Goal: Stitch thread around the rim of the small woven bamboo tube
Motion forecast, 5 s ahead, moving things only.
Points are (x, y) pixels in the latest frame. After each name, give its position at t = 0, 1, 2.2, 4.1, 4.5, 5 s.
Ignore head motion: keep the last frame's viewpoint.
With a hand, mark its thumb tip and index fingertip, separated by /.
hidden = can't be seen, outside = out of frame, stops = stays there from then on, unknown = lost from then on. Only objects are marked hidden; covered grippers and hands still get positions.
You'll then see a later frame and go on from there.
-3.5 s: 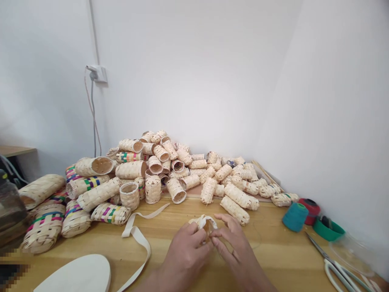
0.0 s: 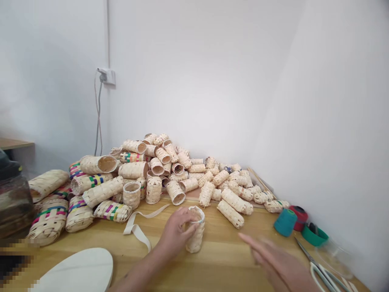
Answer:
small woven bamboo tube with white rim: (196, 231) (199, 233) (197, 220) (194, 215) (193, 215) (193, 218)
sewing needle with thin green thread: hidden (203, 226) (204, 230) hidden (200, 226) (216, 235)
left hand: (198, 223)/(200, 227) (200, 222)/(202, 228) (197, 227)/(201, 233) (194, 221)/(197, 228) (193, 221)/(197, 227) (192, 216)/(195, 221)
right hand: (256, 264)/(241, 243) (208, 229)/(202, 230) (206, 232)/(203, 236) (225, 244)/(224, 249) (204, 226)/(206, 237) unknown

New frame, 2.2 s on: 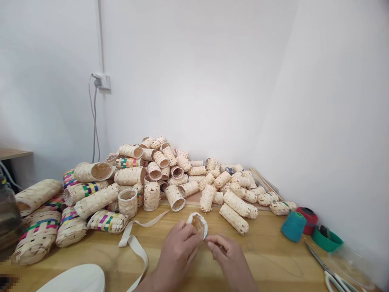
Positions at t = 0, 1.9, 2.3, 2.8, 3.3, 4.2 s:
small woven bamboo tube with white rim: (198, 229) (194, 223) (192, 224) (192, 227) (196, 242) (200, 246)
sewing needle with thin green thread: (205, 239) hidden (201, 235) (219, 246) (240, 259) hidden
left hand: (197, 237)/(202, 244) (194, 231)/(197, 238) (193, 231)/(198, 237) (191, 225)/(195, 231) (196, 229)/(195, 231) (202, 239)/(207, 237)
right hand: (208, 242)/(204, 247) (229, 257)/(227, 261) (205, 236)/(208, 248) unknown

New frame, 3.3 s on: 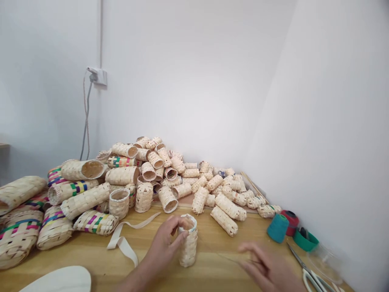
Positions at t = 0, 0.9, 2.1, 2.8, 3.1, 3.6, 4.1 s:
small woven bamboo tube with white rim: (188, 243) (192, 247) (191, 244) (191, 244) (189, 231) stops
sewing needle with thin green thread: (230, 259) hidden (196, 234) (195, 234) (195, 237) (197, 242) (198, 240)
left hand: (189, 230)/(188, 233) (194, 240)/(199, 238) (192, 230)/(192, 239) (193, 231)/(192, 239) (191, 235)/(193, 242) (193, 239)/(195, 248) (194, 239)/(194, 247)
right hand: (231, 256)/(228, 253) (196, 242)/(192, 241) (201, 237)/(196, 240) (200, 238)/(193, 239) (200, 240)/(194, 244) (198, 240)/(196, 250) (199, 238)/(198, 234)

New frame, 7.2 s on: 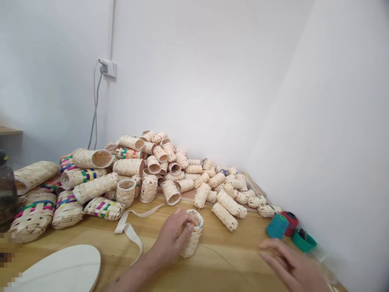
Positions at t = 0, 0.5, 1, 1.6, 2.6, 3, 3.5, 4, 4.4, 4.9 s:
small woven bamboo tube with white rim: (193, 236) (190, 235) (191, 234) (191, 233) (192, 233) (192, 232) (192, 232) (192, 233) (191, 219) (192, 220)

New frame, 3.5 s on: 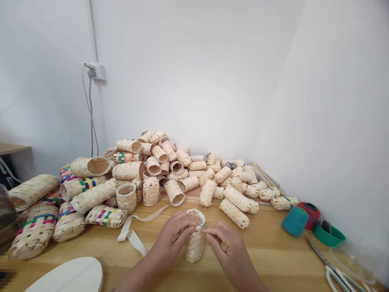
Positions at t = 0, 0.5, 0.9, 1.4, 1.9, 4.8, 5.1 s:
small woven bamboo tube with white rim: (196, 238) (195, 239) (194, 222) (195, 224) (197, 224) (205, 254) (211, 268)
left hand: (196, 226)/(201, 234) (196, 228)/(200, 233) (197, 231)/(199, 235) (200, 233)/(201, 240) (200, 235)/(201, 244) (204, 239)/(206, 240) (209, 251)/(214, 244)
right hand: (208, 234)/(202, 238) (208, 234)/(202, 237) (208, 234)/(203, 238) (206, 232)/(205, 244) (207, 232)/(201, 227) unknown

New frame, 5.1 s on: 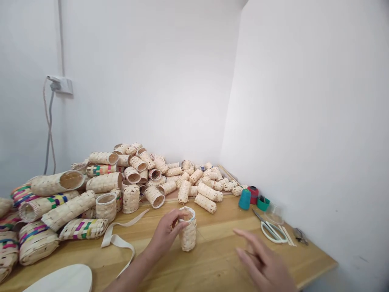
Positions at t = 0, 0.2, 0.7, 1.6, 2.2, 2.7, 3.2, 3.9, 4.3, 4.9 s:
small woven bamboo tube with white rim: (188, 230) (189, 228) (184, 220) (183, 224) (182, 224) (179, 210) (178, 210) (187, 221) (168, 212) (175, 215)
sewing needle with thin green thread: hidden hidden hidden (187, 213) (187, 213) (187, 216) (187, 214) (200, 198) hidden hidden
left hand: (187, 220)/(190, 216) (185, 218)/(190, 215) (181, 213)/(185, 214) (182, 213)/(185, 217) (183, 213)/(185, 218) (182, 214)/(185, 218) (182, 215)/(184, 219) (191, 226)/(189, 233) (170, 205)/(172, 209) (178, 210)/(179, 215)

